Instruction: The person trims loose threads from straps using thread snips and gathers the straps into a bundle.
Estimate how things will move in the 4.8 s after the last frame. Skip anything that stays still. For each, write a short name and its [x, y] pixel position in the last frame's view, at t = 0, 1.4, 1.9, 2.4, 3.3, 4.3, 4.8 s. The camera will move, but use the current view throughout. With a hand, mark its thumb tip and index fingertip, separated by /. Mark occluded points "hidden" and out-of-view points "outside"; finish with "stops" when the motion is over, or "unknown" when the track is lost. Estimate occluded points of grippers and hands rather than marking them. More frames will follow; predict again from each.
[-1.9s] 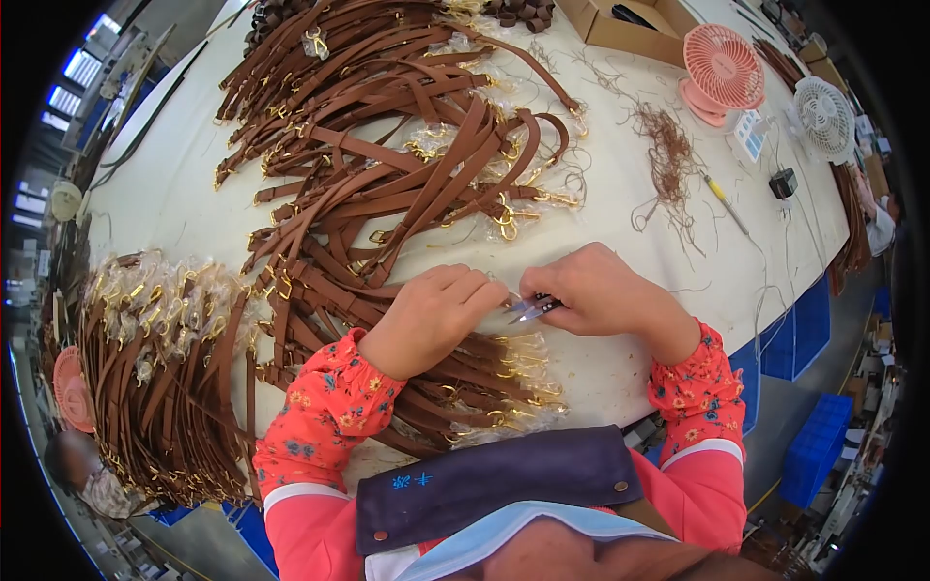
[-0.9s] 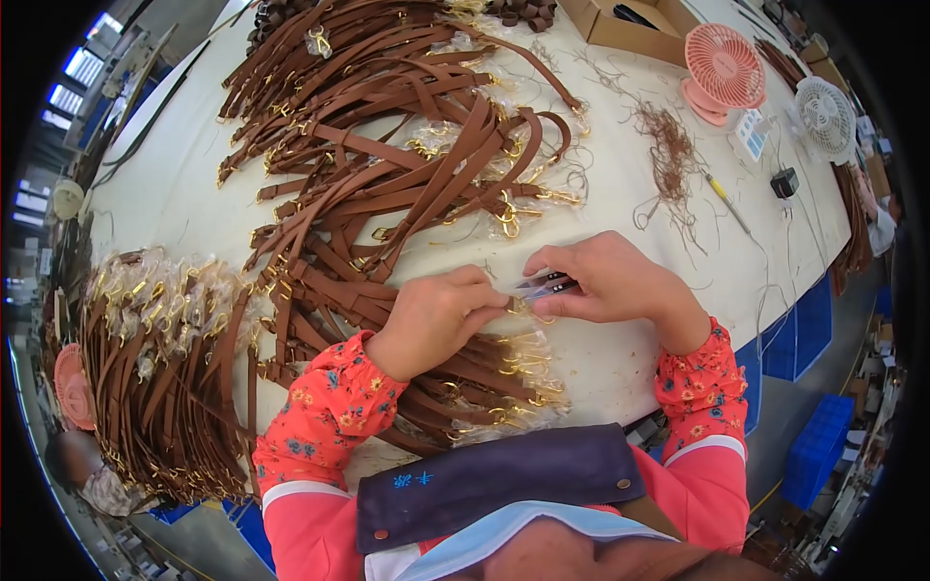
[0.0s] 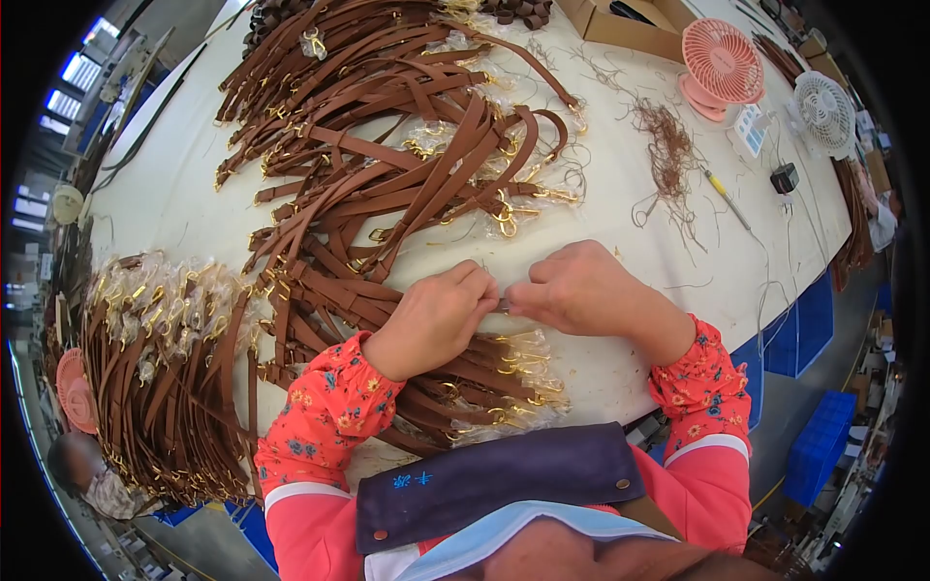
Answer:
bundle of brown straps with gold buckles: [436, 385] [436, 385] [436, 385] [436, 385] [436, 385] [436, 385] [367, 402]
left hand: [490, 304]/[487, 297] [491, 304]/[484, 297] [490, 303]/[485, 296] [486, 299]/[484, 293] [479, 292]/[475, 277] [329, 447]/[296, 417] [356, 402]/[362, 365]
right hand: [519, 313]/[536, 302] [521, 313]/[539, 302] [521, 312]/[538, 299] [517, 312]/[537, 300] [513, 310]/[528, 297] [425, 321]/[404, 287] [350, 385]/[356, 346]

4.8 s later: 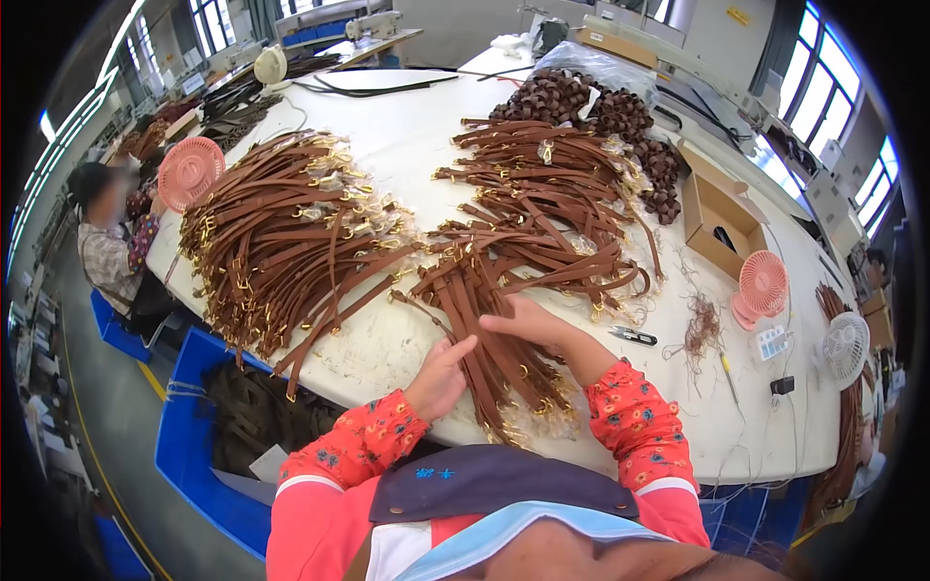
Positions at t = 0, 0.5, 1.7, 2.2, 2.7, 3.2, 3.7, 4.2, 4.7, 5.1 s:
bundle of brown straps with gold buckles: [484, 337] [494, 293] [451, 245] [551, 229] [556, 209] [572, 200] [509, 207] [518, 166] [549, 172] [540, 165]
left hand: [471, 336]/[481, 327] [481, 302]/[496, 290] [476, 297]/[488, 270] [557, 258]/[558, 238] [557, 230]/[563, 184] [563, 216]/[568, 188] [509, 214]/[514, 199] [559, 164]/[560, 141] [571, 137]/[577, 124] [595, 151]/[594, 151]
right hand: [480, 323]/[483, 316] [523, 306]/[518, 287] [508, 234]/[510, 192] [551, 237]/[555, 220] [560, 220]/[562, 190] [579, 209]/[575, 175] [583, 253]/[584, 230] [719, 195]/[702, 183] [759, 218]/[738, 193] [756, 237]/[741, 212]

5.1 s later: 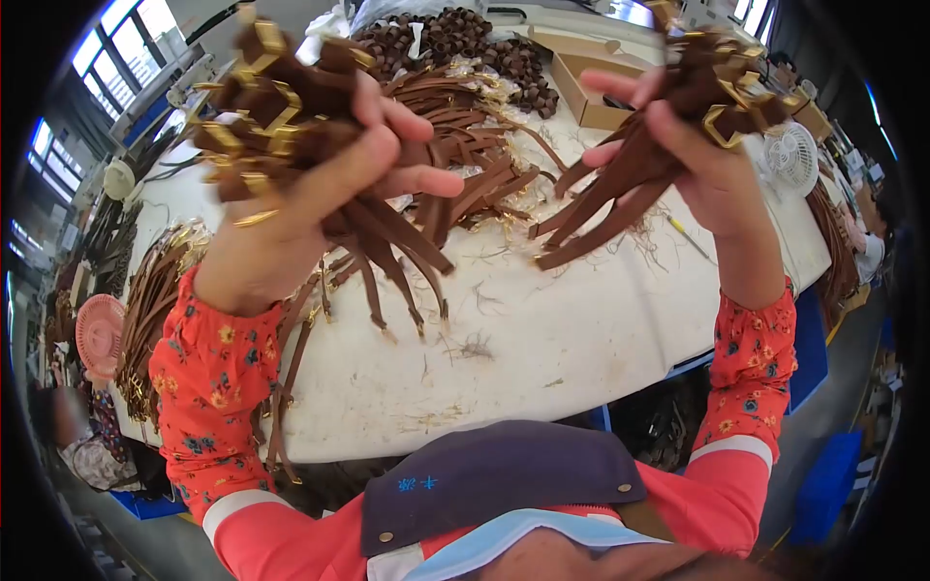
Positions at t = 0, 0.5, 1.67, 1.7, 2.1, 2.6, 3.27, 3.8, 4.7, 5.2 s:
bundle of brown straps with gold buckles: [334, 167] [324, 165] [288, 169] [281, 163] [337, 173] [391, 138] [386, 151] [377, 167] [305, 200] [301, 213]
left hand: [370, 119]/[374, 118] [337, 114]/[343, 103] [284, 121]/[282, 110] [245, 117]/[248, 105] [347, 137]/[344, 133] [386, 143]/[395, 113] [382, 139]/[396, 109] [415, 165]/[407, 130] [274, 144]/[267, 131] [265, 156]/[261, 140]
right hand: [660, 104]/[625, 80] [710, 89]/[676, 86] [660, 88]/[628, 79] [690, 92]/[652, 77] [566, 99]/[555, 106] [392, 127]/[394, 67] [348, 100]/[338, 75] [319, 122]/[327, 69] [455, 196]/[449, 185] [424, 271]/[426, 229]

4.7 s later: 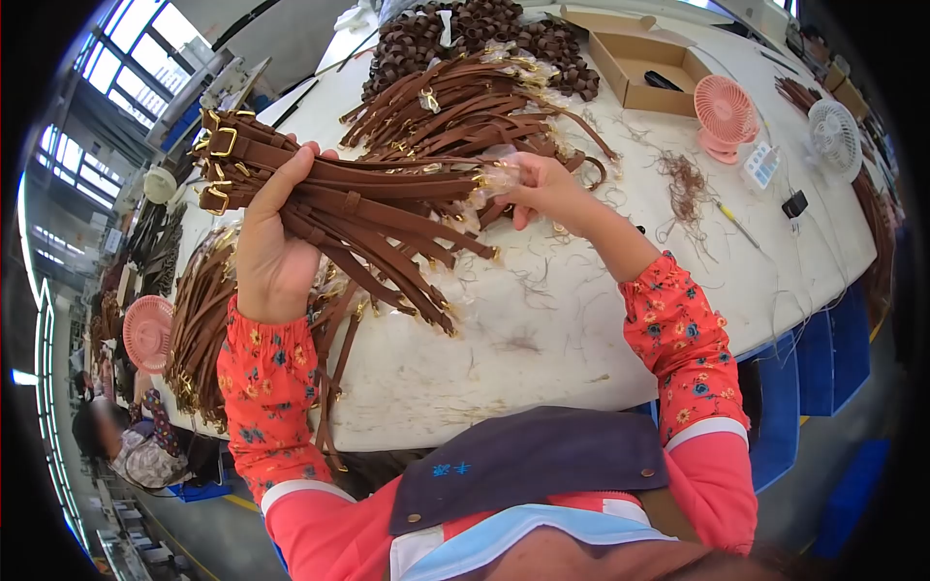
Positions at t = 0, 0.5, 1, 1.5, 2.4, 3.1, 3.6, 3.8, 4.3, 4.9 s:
bundle of brown straps with gold buckles: [341, 203] [333, 222] [329, 235] [307, 220] [295, 213] [328, 174] [286, 167] [271, 165] [271, 175] [118, 256]
left hand: [302, 154]/[295, 140] [294, 167]/[290, 149] [296, 185]/[297, 157] [245, 170]/[247, 141] [238, 172]/[240, 149] [284, 120]/[275, 103] [233, 119]/[234, 63] [241, 112]/[244, 64] [226, 113]/[229, 97] [88, 257]/[82, 264]
right hand: [497, 189]/[490, 177] [466, 269]/[468, 226] [476, 229]/[469, 205] [475, 272]/[470, 266] [550, 261]/[548, 274] [474, 272]/[458, 214] [534, 334]/[518, 316] [533, 348]/[516, 332] [583, 295]/[576, 280] [567, 317]/[556, 302]

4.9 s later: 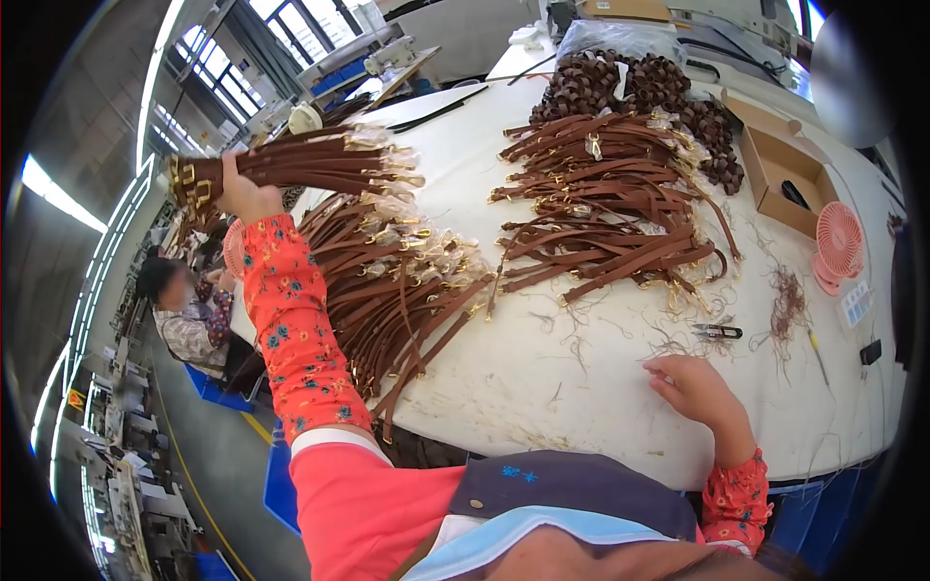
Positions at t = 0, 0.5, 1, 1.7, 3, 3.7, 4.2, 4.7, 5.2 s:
bundle of brown straps with gold buckles: [291, 164] [318, 235] [322, 242] stops
brown strap with gold clasp: [436, 337] [436, 337] [436, 337] [436, 337] [436, 337] [558, 328] [560, 327] [532, 298] [542, 322]
left hand: [232, 153]/[223, 156] [270, 246]/[269, 256] [239, 240]/[214, 255] [458, 250]/[440, 207] [357, 201]/[358, 191] [542, 305]/[561, 297] [538, 317]/[561, 310] [512, 285]/[534, 279] [517, 305]/[541, 303]
right hand: [654, 386]/[649, 370] [622, 406]/[608, 386] [657, 528]/[627, 521] [670, 524]/[667, 509] [691, 350]/[690, 342] [602, 342]/[584, 326] [679, 321]/[673, 321] [645, 333]/[635, 311] [599, 315]/[593, 320]

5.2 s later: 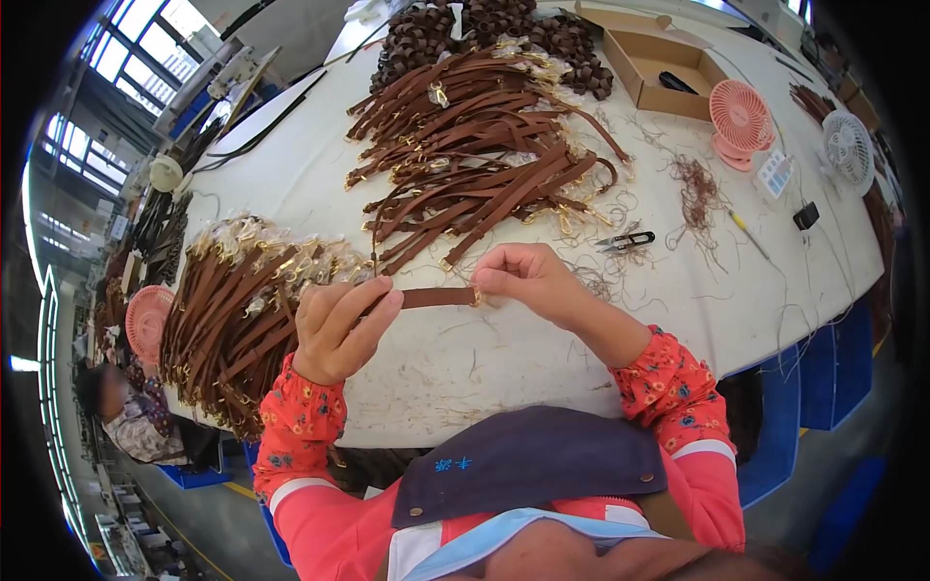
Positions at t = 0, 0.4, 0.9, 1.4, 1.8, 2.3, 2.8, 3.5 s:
black metal thread snips: [628, 241] [628, 241] [628, 241] [628, 241] [633, 238] [706, 194] [637, 277] hidden
brown strap with gold clasp: [429, 298] [466, 293] [497, 339] [482, 328] [215, 210] [244, 231] [268, 248] [268, 248]
left hand: [379, 301]/[398, 293] [428, 305]/[439, 292] [477, 328]/[476, 328] [454, 320]/[454, 325] [203, 242]/[199, 221] [246, 275]/[225, 248] [353, 286]/[349, 243] [467, 269]/[448, 214]
right hand: [478, 275]/[475, 282] [522, 281]/[522, 283] [514, 314]/[515, 321] [659, 237]/[652, 203] [646, 252]/[638, 239] [700, 211]/[708, 188] [607, 293]/[576, 283] [607, 243]/[600, 235]

